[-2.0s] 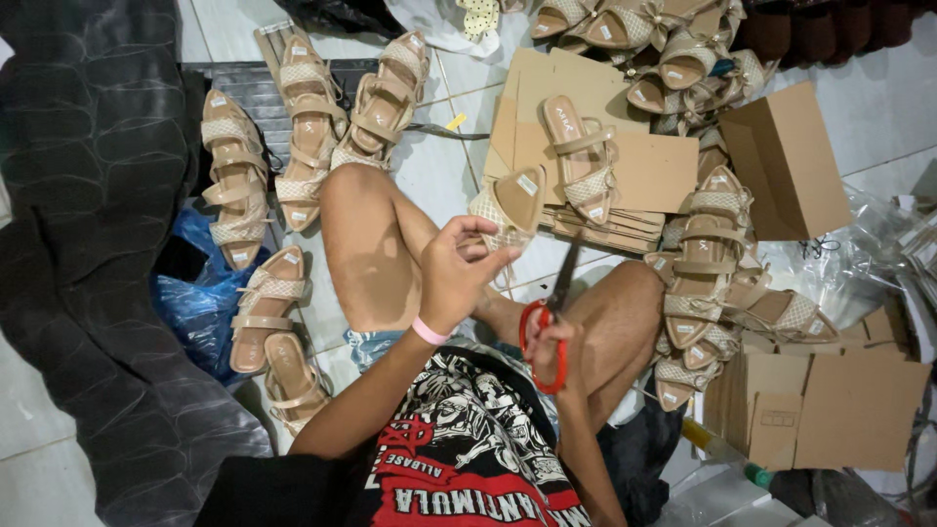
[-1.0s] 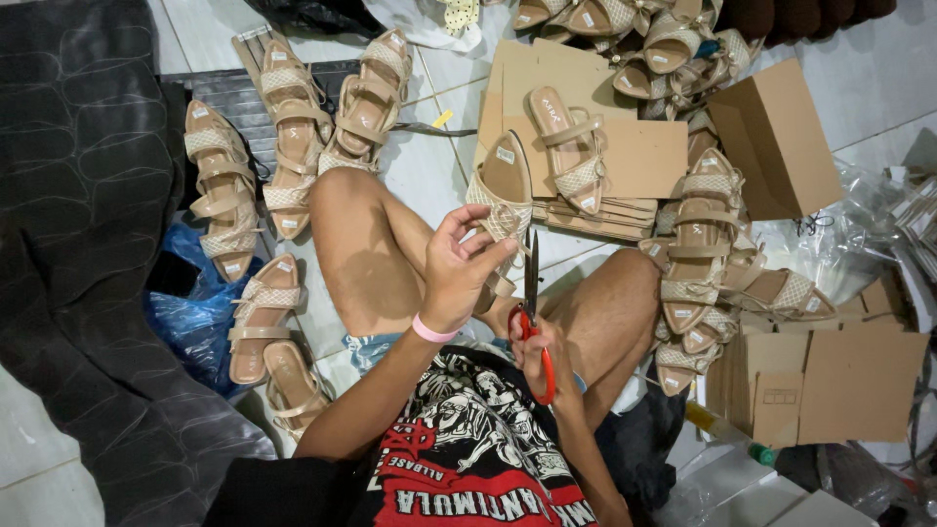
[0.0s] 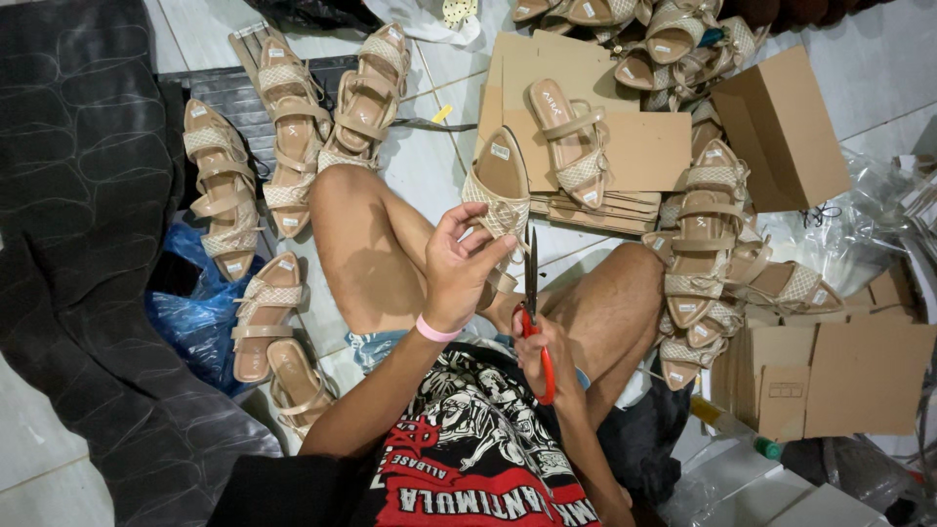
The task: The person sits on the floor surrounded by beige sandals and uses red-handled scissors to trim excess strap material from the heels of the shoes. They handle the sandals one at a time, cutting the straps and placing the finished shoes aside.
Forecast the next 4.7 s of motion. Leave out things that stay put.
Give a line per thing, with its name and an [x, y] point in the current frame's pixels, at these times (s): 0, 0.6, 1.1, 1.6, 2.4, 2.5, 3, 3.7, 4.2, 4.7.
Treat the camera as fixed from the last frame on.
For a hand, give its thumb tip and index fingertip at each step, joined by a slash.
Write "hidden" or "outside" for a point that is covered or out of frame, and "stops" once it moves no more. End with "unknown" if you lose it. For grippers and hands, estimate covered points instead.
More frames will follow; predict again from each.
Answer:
red-handled scissors: [531, 319] [535, 323] [598, 310] [609, 304] [612, 189] [604, 186] [553, 261] [493, 306] [494, 301] [501, 297]
beige woven sandal: [496, 198] [495, 199] [498, 191] outside [558, 88] [551, 90] [539, 102] stops
beige woven sandal: [266, 315] [266, 315] [266, 315] [266, 315] [266, 315] [266, 315] [266, 315] [266, 315] [270, 295] [292, 272]
beige woven sandal: [300, 388] [300, 388] [300, 388] [300, 388] [300, 388] [300, 388] [292, 389] [284, 390] [237, 396] [246, 369]
left hand: [510, 242]/[486, 207] [510, 243]/[486, 210] [505, 212]/[487, 182] outside [581, 157]/[586, 116] [573, 158]/[573, 111] [275, 239]/[247, 234] [322, 361]/[268, 362] [281, 346]/[234, 326] [291, 312]/[239, 296]
right hand: [529, 332]/[518, 339] [526, 331]/[525, 338] [626, 311]/[570, 312] [621, 296]/[585, 297] [600, 190]/[614, 194] [596, 189]/[612, 188] [537, 241]/[539, 250] [476, 315]/[482, 316] [476, 312]/[486, 314] [479, 310]/[493, 311]

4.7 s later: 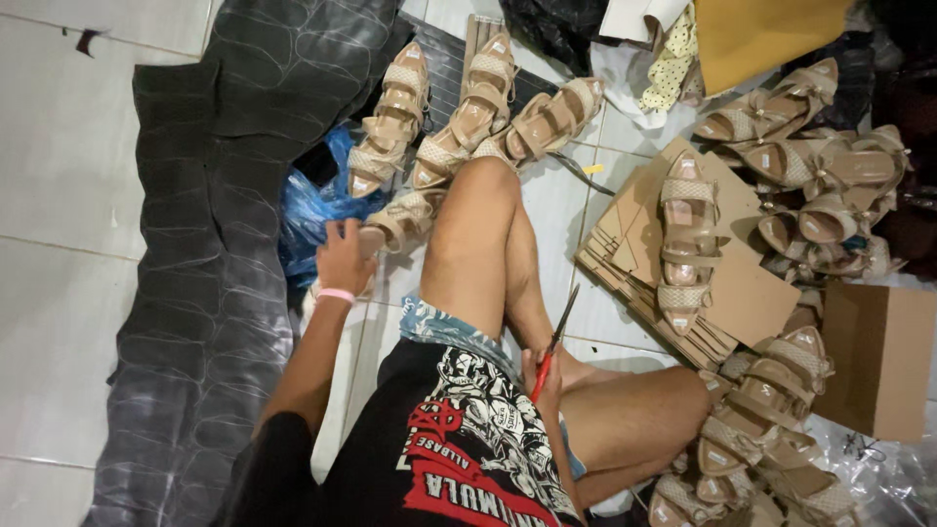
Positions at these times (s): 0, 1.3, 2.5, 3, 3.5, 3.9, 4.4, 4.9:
red-handled scissors: [550, 351] [650, 389] [694, 420] [677, 405] [642, 386] [635, 379] [645, 367] [650, 404]
beige woven sandal: [398, 222] [576, 325] [588, 318] [582, 309] [575, 301] [573, 302] [571, 305] [576, 322]
beige woven sandal: [331, 278] [486, 302] [499, 280] stops
left hand: [378, 253]/[351, 215] [482, 270]/[461, 213] [631, 335]/[637, 280] [629, 318]/[623, 271] [624, 331]/[623, 278] [622, 333]/[624, 277] [622, 342]/[633, 287] [608, 347]/[615, 286]
right hand: [526, 350]/[536, 358] [610, 367]/[620, 377] [641, 376]/[671, 396] [619, 367]/[651, 386] [615, 361]/[636, 368] [615, 359]/[629, 361] [620, 355]/[633, 355] [629, 404]/[641, 395]

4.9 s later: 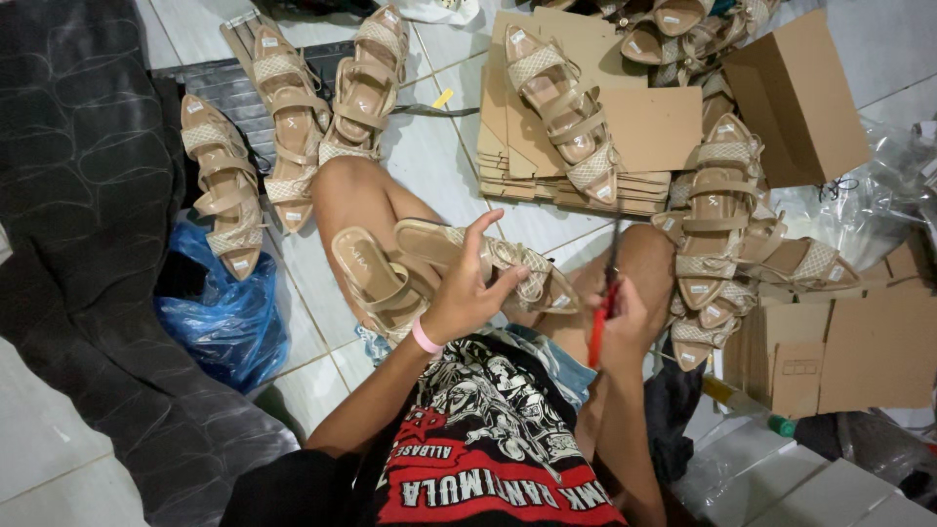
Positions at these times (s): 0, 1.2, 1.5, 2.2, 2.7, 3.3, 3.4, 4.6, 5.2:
red-handled scissors: [608, 285] [559, 334] [557, 334] [572, 334] [564, 333] [570, 338] [569, 338] [568, 341] [610, 314]
beige woven sandal: [490, 263] [474, 242] [471, 242] [480, 246] [495, 252] [488, 253] [483, 254] [471, 260] [491, 251]
left hand: [525, 273]/[499, 211] [523, 271]/[508, 189] [522, 271]/[504, 189] [509, 257]/[487, 197] [531, 265]/[513, 198] [528, 259]/[504, 201] [528, 258]/[502, 197] [523, 263]/[494, 202] [527, 275]/[500, 195]
right hand: [590, 297]/[596, 282] [555, 337]/[550, 345] [555, 336]/[548, 343] [564, 349]/[552, 345] [556, 332]/[551, 339] [561, 340]/[559, 352] [561, 340]/[559, 350] [562, 340]/[561, 356] [596, 314]/[579, 319]

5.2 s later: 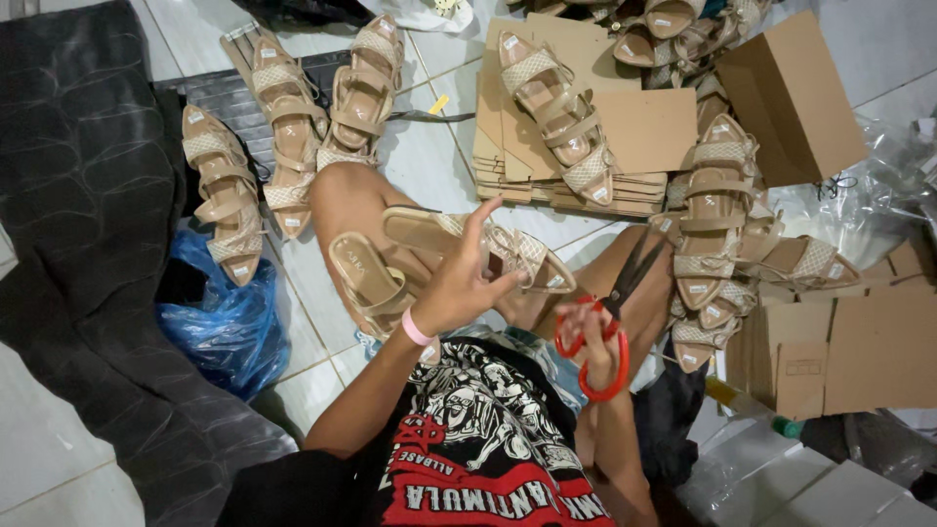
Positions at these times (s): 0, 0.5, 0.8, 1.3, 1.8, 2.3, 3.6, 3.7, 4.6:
red-handled scissors: [609, 315] [635, 276] [681, 236] [626, 272] [650, 243] [624, 207] [571, 305] [569, 306] [570, 313]
beige woven sandal: [483, 250] [560, 222] [684, 115] [653, 126] stops
beige woven sandal: [375, 291] [375, 291] [394, 293] [422, 278] [543, 239] [531, 245] [513, 207] stops
left hand: [523, 276]/[495, 197] [523, 246]/[509, 189] [418, 269]/[406, 241] [395, 280]/[388, 221] [498, 275]/[497, 190] [525, 257]/[511, 191] [534, 240]/[529, 202] stops
right hand: [594, 315]/[578, 321] [600, 259]/[622, 266] [673, 208]/[680, 209] [603, 256]/[607, 262] [608, 234]/[621, 242] [566, 210]/[591, 222] [566, 315]/[558, 322] stops

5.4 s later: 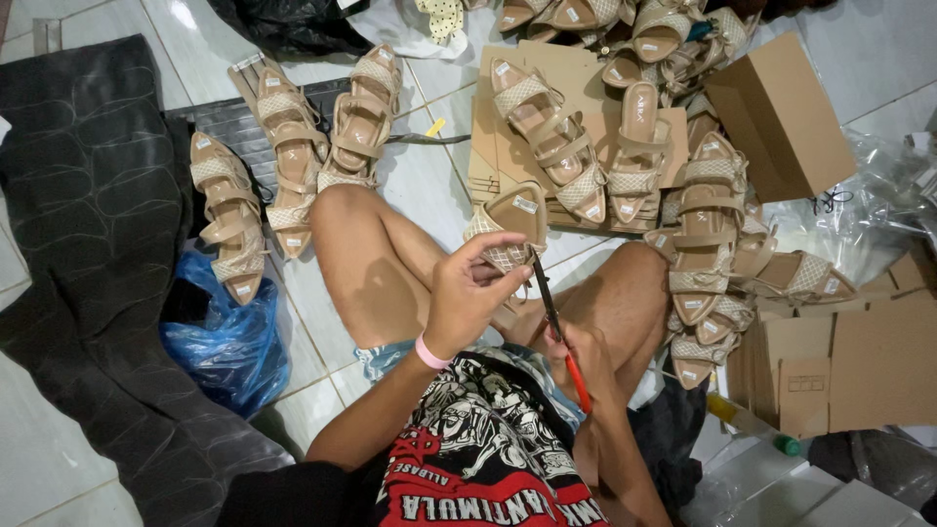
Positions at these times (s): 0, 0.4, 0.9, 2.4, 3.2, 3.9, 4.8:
red-handled scissors: [559, 331] [563, 327] [551, 326] [549, 329] [593, 325] [611, 307] [593, 280]
beige woven sandal: [504, 242] [503, 239] [498, 237] hidden [535, 219] [653, 43] [643, 80]
left hand: [526, 273]/[522, 237] [522, 266]/[515, 233] [510, 243]/[484, 207] unknown
right hand: [553, 332]/[553, 344] [565, 326]/[549, 342] [551, 336]/[538, 346] [545, 335]/[542, 342] [583, 314]/[561, 319] [608, 289]/[587, 291] [608, 275]/[596, 276]

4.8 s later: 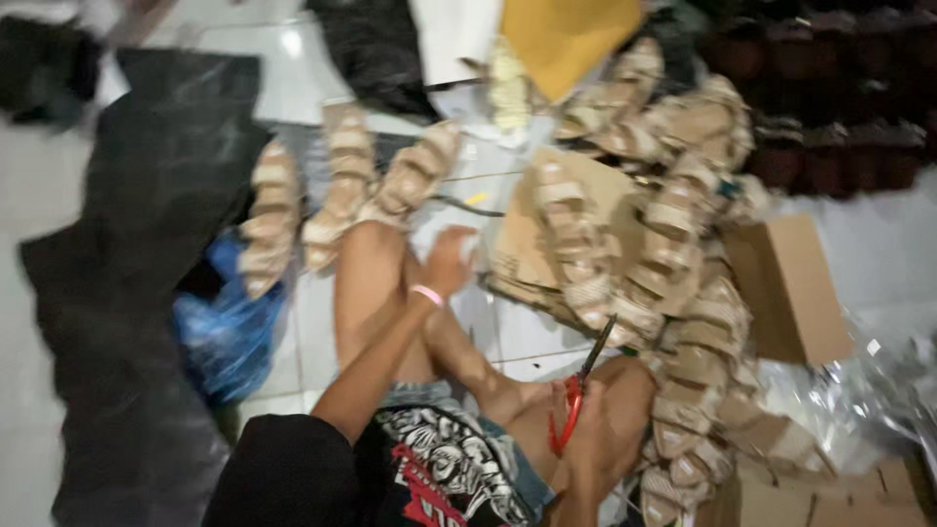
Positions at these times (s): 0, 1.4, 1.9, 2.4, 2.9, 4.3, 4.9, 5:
red-handled scissors: [577, 389] [498, 340] [498, 342] [526, 356] [514, 375] [524, 393] stops
beige woven sandal: [420, 161] [456, 305] [468, 305] [493, 267] [497, 273] [499, 286] stops
beige woven sandal: [385, 205] [439, 364] [430, 375] [430, 290] stops
left hand: [482, 244]/[482, 221] [459, 403]/[436, 331] [476, 276]/[452, 256] [488, 274]/[492, 250] [489, 303]/[483, 260] [500, 315]/[492, 285] [501, 322]/[494, 293] [501, 323]/[492, 294]
right hand: [591, 389]/[580, 386] [470, 341]/[489, 314] [466, 347]/[489, 330] [515, 335]/[511, 335] [508, 389]/[496, 375] [514, 394]/[514, 406] [501, 395]/[523, 403] [504, 395]/[522, 401]

